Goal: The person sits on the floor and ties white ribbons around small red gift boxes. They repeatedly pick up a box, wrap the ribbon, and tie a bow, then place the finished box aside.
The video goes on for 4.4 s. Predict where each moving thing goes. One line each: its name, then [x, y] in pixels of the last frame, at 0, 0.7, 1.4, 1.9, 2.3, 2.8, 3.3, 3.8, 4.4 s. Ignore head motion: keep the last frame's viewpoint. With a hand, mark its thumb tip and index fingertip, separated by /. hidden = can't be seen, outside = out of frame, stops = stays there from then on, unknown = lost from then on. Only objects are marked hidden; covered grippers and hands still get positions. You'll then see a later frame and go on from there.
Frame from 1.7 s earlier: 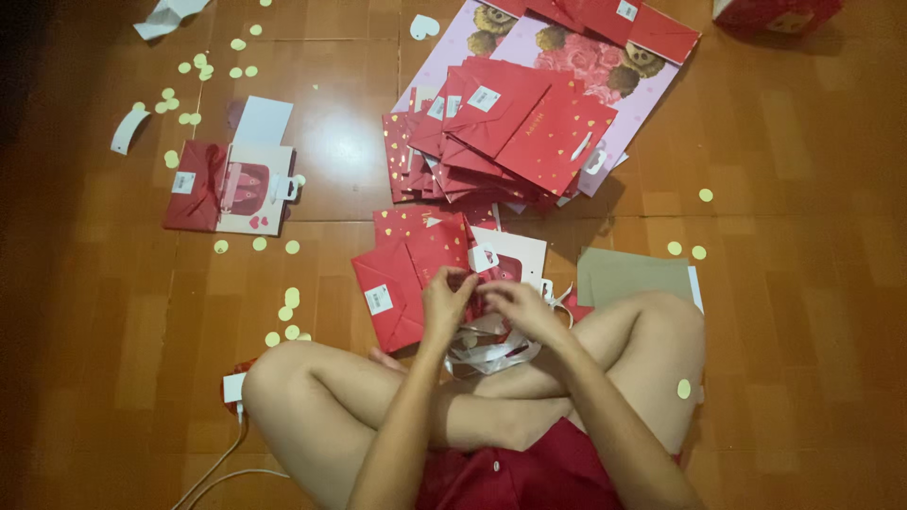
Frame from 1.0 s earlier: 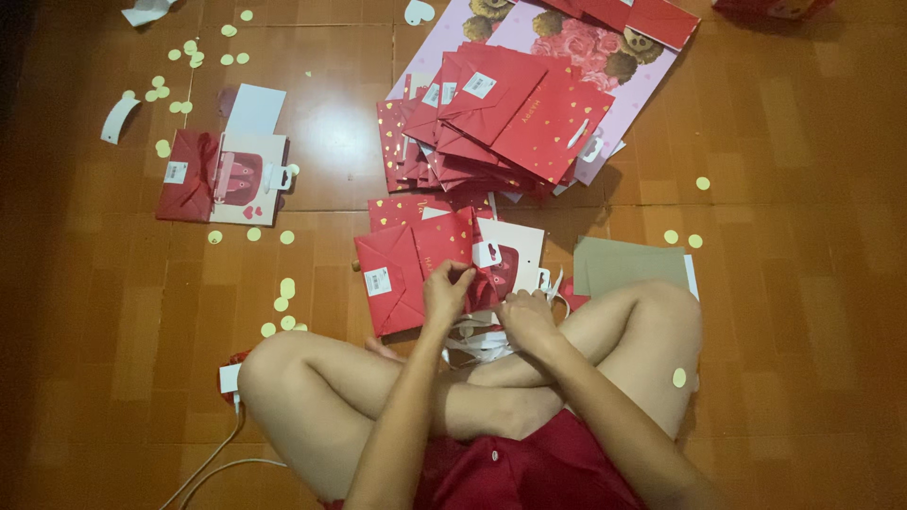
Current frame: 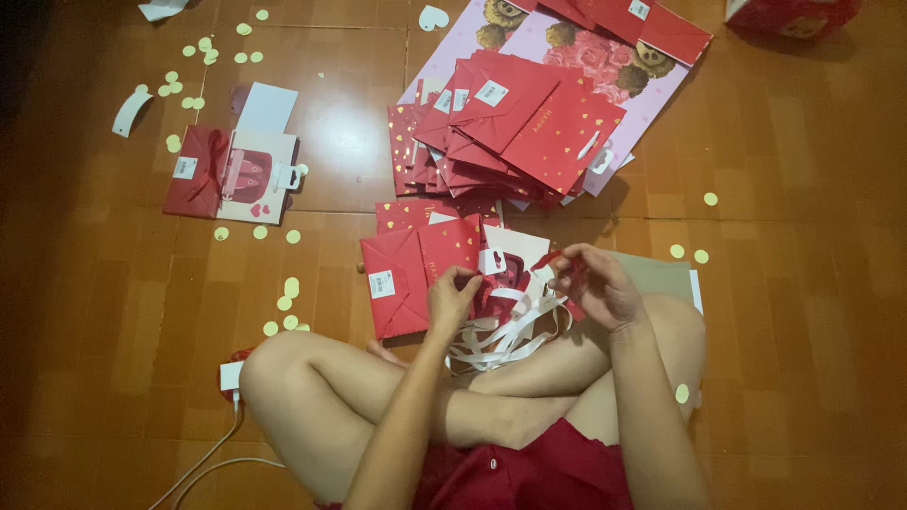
white ribbon: hidden [507, 296] [515, 245] [509, 263] [486, 286] [487, 279] [459, 262] [463, 297] [471, 300]
red ribbon with white heart tag: [556, 264] [578, 247] stops
left hand: [478, 278]/[470, 276] [479, 277]/[470, 275] [478, 284]/[471, 284] [486, 282]/[482, 282] [478, 283]/[479, 278] [481, 282]/[478, 280] [421, 251]/[421, 248] [441, 252]/[446, 250] [463, 266]/[460, 264]
right hand: [591, 249]/[569, 250] [508, 302]/[507, 291] [515, 245]/[517, 235] [503, 249]/[509, 246] [489, 285]/[492, 281] [493, 281]/[491, 270] [496, 291]/[487, 283] [493, 288]/[481, 272] [486, 294]/[483, 259]

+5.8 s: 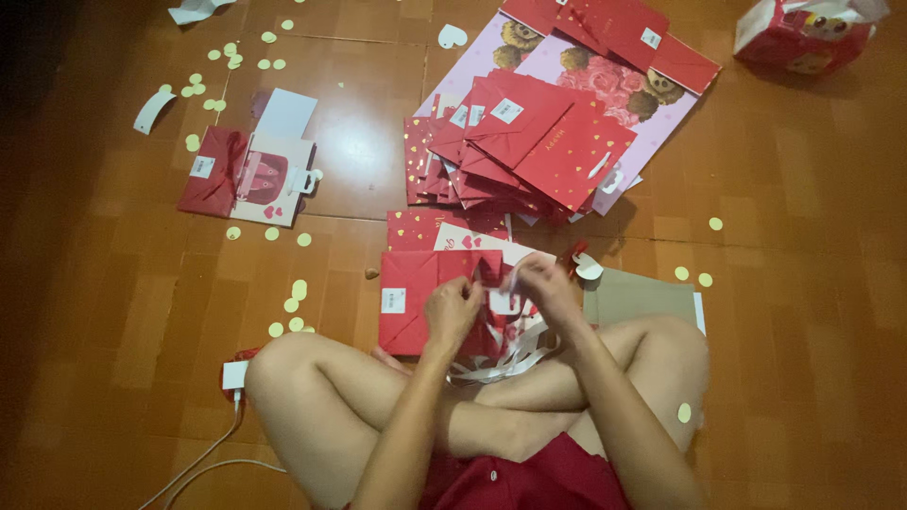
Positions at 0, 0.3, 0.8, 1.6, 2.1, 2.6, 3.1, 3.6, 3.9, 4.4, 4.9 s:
red gift bag with gold hearts: [441, 302] [434, 303] [455, 295] [545, 151] [530, 161] stops
cream gift bag with pink typewriter print: [503, 258] [503, 258] [503, 258] [503, 258] [487, 284] [477, 281] [469, 277] [466, 278] [453, 284] [448, 288] [444, 287]
white ribbon: [507, 280] [486, 296] [495, 273] [613, 161] [582, 183] stops
left hand: [479, 282]/[468, 293] [467, 279]/[458, 289] [459, 270]/[450, 273] [456, 269]/[455, 260] [497, 325]/[511, 299] [480, 336]/[480, 287] [464, 325]/[465, 287] [500, 316]/[501, 296] [515, 320]/[491, 296] [506, 312]/[485, 292] [477, 300]/[474, 290]
right hand: [521, 269]/[517, 274] [492, 330]/[479, 300] [533, 289]/[538, 258] [593, 200]/[641, 180] [547, 276]/[549, 257] [555, 277]/[548, 265] [516, 301]/[518, 293] [526, 281]/[533, 277] [511, 291]/[514, 290] [546, 287]/[545, 281] [537, 290]/[530, 281]

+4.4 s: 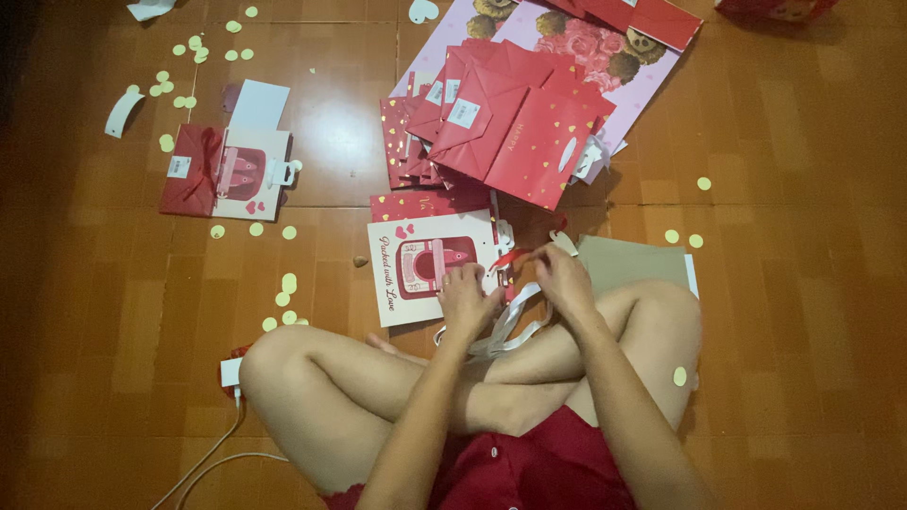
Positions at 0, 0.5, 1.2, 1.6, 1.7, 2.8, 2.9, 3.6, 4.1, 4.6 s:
white ribbon: hidden [511, 285] [513, 298] [517, 304] [517, 304] [497, 284] [496, 285] [490, 280] [490, 279] [485, 273]
left hand: [501, 290]/[479, 272] [472, 280]/[468, 271] [480, 283]/[478, 272] [479, 280]/[476, 272] [478, 279]/[476, 272] [482, 280]/[480, 268] [482, 280]/[481, 268] [485, 283]/[481, 270] [485, 272]/[486, 262] [475, 265]/[477, 262]
right hand: [539, 263]/[538, 256] [530, 266]/[523, 257] [493, 260]/[495, 249] [506, 260]/[503, 260] [501, 262]/[503, 261] [499, 272]/[505, 271] [497, 275]/[502, 275] [491, 277]/[493, 269] [493, 273]/[492, 267] [497, 266]/[511, 240]

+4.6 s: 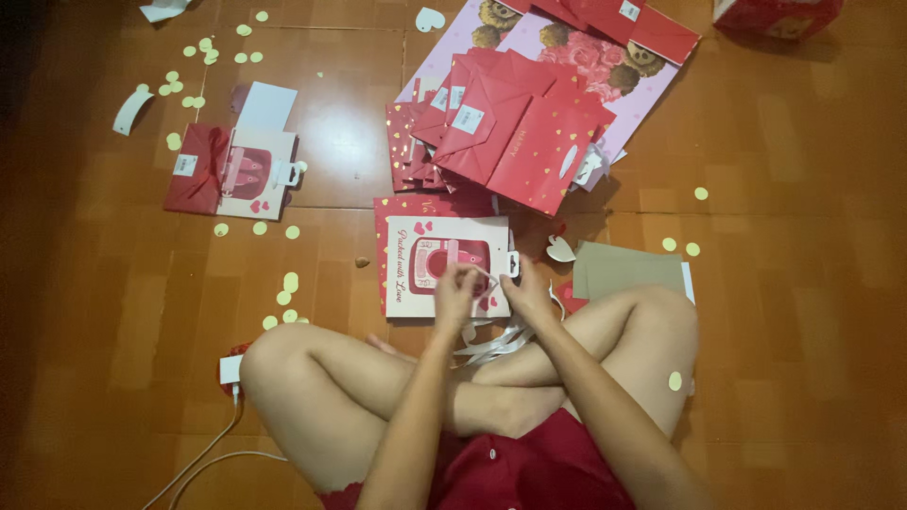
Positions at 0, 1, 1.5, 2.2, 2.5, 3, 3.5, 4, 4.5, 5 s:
cream gift bag with pink typewriter print: [448, 266] [444, 272] [435, 277] [432, 279] [432, 281] [439, 294] [433, 290] [463, 272] [490, 278] [499, 296]
white ribbon: [485, 278] [469, 295] [476, 300] [480, 295] [479, 295] [495, 286] [514, 256] [470, 264] [493, 250] [497, 265]
left hand: [475, 270]/[477, 267] [448, 255]/[452, 247] [482, 276]/[485, 268] [480, 278]/[478, 274] [481, 278]/[480, 274] [500, 286]/[482, 282] [475, 264]/[463, 267] [447, 242]/[434, 255] [447, 253]/[431, 262] [450, 257]/[434, 261]
right hand: [497, 271]/[510, 245] [491, 284]/[515, 245] [503, 278]/[507, 253] [496, 282]/[496, 259] [504, 273]/[502, 261] [496, 281]/[499, 262] [552, 244]/[563, 239] [508, 310]/[480, 274] [532, 291]/[516, 273] [536, 280]/[555, 212]

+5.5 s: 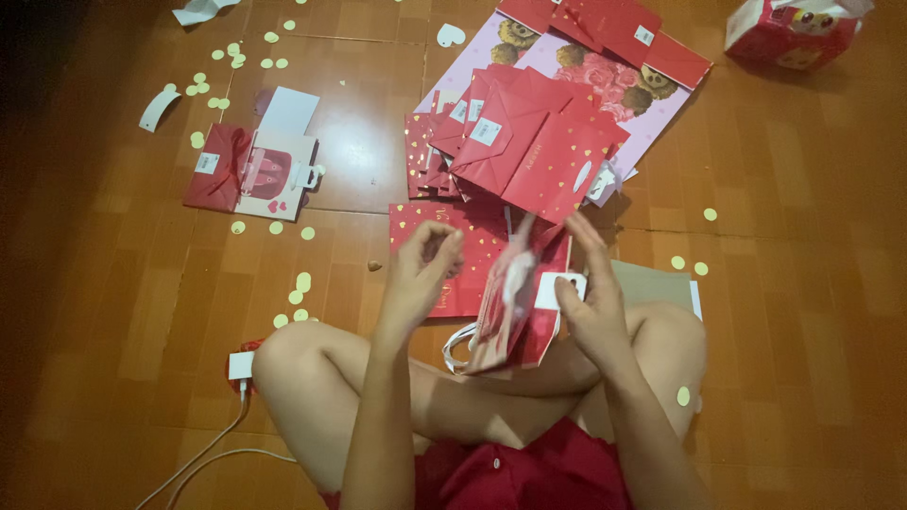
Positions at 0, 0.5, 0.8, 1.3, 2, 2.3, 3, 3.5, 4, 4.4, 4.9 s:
cream gift bag with pink typewriter print: [516, 297] [486, 256] [479, 250] [442, 282] [431, 275] [432, 274] [441, 280] [441, 280] [441, 287] stops
white ribbon: hidden hidden hidden hidden [496, 336] [501, 317] [488, 305] [490, 304] [480, 294] [483, 273] [477, 273]
left hand: [458, 235]/[459, 240] [425, 248]/[429, 248] [478, 265]/[480, 261] [497, 306]/[479, 276] [476, 291]/[469, 281] [474, 288]/[470, 282] [480, 295]/[482, 293] [484, 301]/[484, 297] [459, 268]/[462, 267] [459, 237]/[465, 233] [462, 239]/[465, 230]
right hand: [566, 284]/[570, 226] [539, 269]/[531, 247] [558, 252]/[549, 248] [508, 283]/[497, 279] [498, 333]/[501, 323] [518, 301]/[520, 292] [491, 304]/[494, 301] [494, 304]/[497, 303] [507, 288]/[509, 286] [510, 285]/[518, 268] [488, 305]/[488, 303]

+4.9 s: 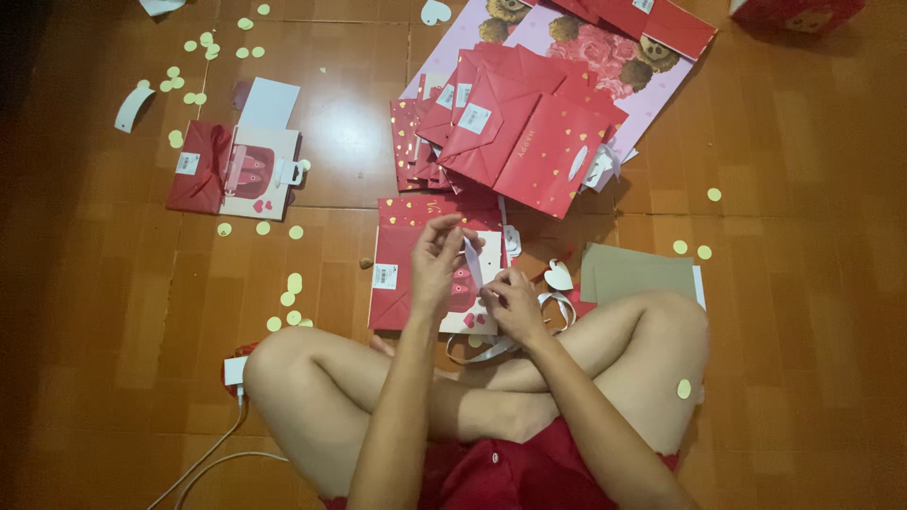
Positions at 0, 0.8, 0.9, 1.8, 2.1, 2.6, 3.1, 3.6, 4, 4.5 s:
white ribbon: [473, 264] [468, 306] [469, 306] [482, 304] [480, 308] [482, 308] [484, 311] [488, 295] [491, 288] [523, 278]
left hand: [455, 231]/[458, 221] [452, 252]/[453, 242] [454, 252]/[456, 242] [482, 268]/[483, 261] [482, 271]/[481, 269] [481, 273]/[481, 274] [482, 278]/[481, 276] [491, 276]/[482, 275] [491, 275]/[481, 272] [471, 263]/[465, 271]
right hand: [486, 295]/[486, 292] [495, 287]/[503, 264] [489, 293]/[497, 266] [504, 282]/[510, 261] [507, 285]/[508, 265] [504, 285]/[495, 271] [503, 279]/[491, 267] [494, 283]/[486, 275] [497, 282]/[496, 275] [536, 263]/[530, 269]

